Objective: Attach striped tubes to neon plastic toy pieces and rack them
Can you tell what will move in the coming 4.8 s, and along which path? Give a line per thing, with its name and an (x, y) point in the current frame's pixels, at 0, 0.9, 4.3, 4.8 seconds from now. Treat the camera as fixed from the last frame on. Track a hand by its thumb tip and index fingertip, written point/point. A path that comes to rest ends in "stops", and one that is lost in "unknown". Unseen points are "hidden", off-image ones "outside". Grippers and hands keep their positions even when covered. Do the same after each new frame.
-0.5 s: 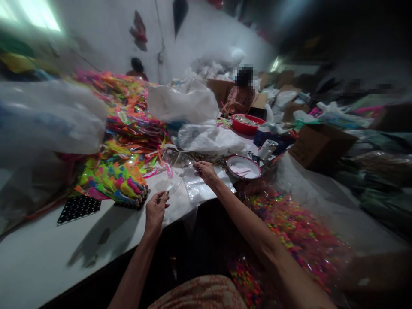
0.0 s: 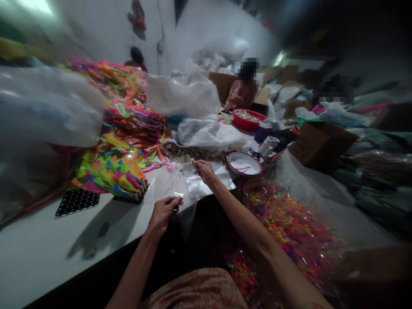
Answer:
clear plastic bag: (175, 185) (189, 185) (129, 156) (126, 156)
black rack filled with neon toy glasses: (115, 176) (115, 176) (124, 197) (127, 202)
left hand: (183, 197)/(182, 200) (176, 209)/(174, 208) (105, 175)/(115, 176) (106, 184)/(112, 183)
right hand: (191, 161)/(195, 165) (210, 167)/(212, 170) unknown

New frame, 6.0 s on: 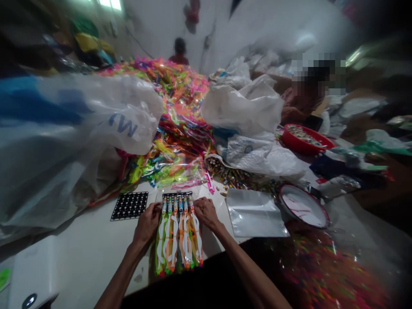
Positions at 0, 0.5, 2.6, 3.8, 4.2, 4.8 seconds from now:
clear plastic bag: (180, 179) (180, 181) (184, 194) stops
black rack filled with neon toy glasses: (178, 233) (180, 235) (190, 197) stops
right hand: (195, 206)/(195, 214) (195, 205)/(193, 208) (245, 237)/(236, 223) (300, 211)/(297, 211) unknown

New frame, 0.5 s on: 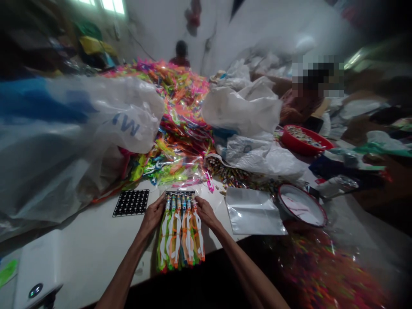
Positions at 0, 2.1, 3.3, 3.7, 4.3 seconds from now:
clear plastic bag: (180, 179) (184, 192) stops
black rack filled with neon toy glasses: (180, 231) (190, 194) stops
right hand: (195, 203)/(193, 206) (242, 231)/(234, 218) (298, 209)/(294, 209) unknown

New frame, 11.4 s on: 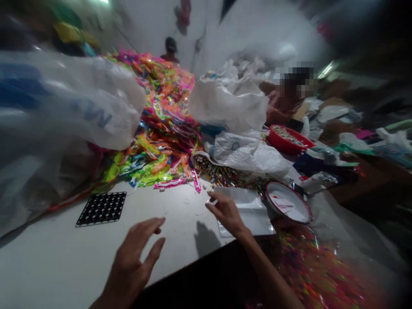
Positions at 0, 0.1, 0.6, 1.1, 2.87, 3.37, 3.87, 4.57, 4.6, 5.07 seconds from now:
pink toy glasses: (196, 180) (196, 180) (180, 180) (176, 204) hidden hidden (184, 211) (163, 208) (163, 208) (161, 205)
yellow and pink toy glasses with tubes: hidden hidden (153, 187) (134, 217) hidden hidden (137, 242) hidden hidden hidden
heap of striped tubes: (225, 176) (225, 176) (225, 176) (225, 176) (225, 176) (225, 176) (225, 176) (215, 173) (215, 173) (210, 183)
left hand: (160, 247)/(163, 229) (162, 248)/(168, 232) (168, 192)/(170, 181) (164, 223)/(167, 211) unknown
right hand: (208, 205)/(207, 196) (203, 204)/(201, 198) (181, 195)/(179, 189) (182, 205)/(180, 198) unknown

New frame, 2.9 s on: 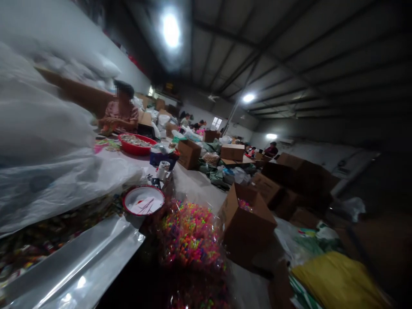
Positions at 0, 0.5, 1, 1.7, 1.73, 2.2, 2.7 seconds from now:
heap of striped tubes: (13, 252) (13, 252) (13, 252) outside outside outside outside

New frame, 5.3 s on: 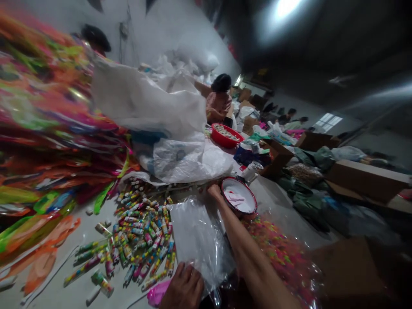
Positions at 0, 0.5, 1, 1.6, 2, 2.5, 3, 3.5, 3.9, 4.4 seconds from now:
stack of clear plastic bags: (201, 240) (201, 240) (201, 240) (201, 240) (201, 240) (201, 240) (201, 244) (204, 219) (202, 228) (205, 220)
left hand: (200, 282)/(202, 281) (202, 280)/(202, 281) (206, 284)/(204, 287) (205, 282)/(203, 284) (203, 283)/(202, 284) (202, 283)/(201, 286) (199, 279)/(199, 276) (199, 279)/(201, 274) (205, 295)/(205, 291) (204, 294)/(206, 288)

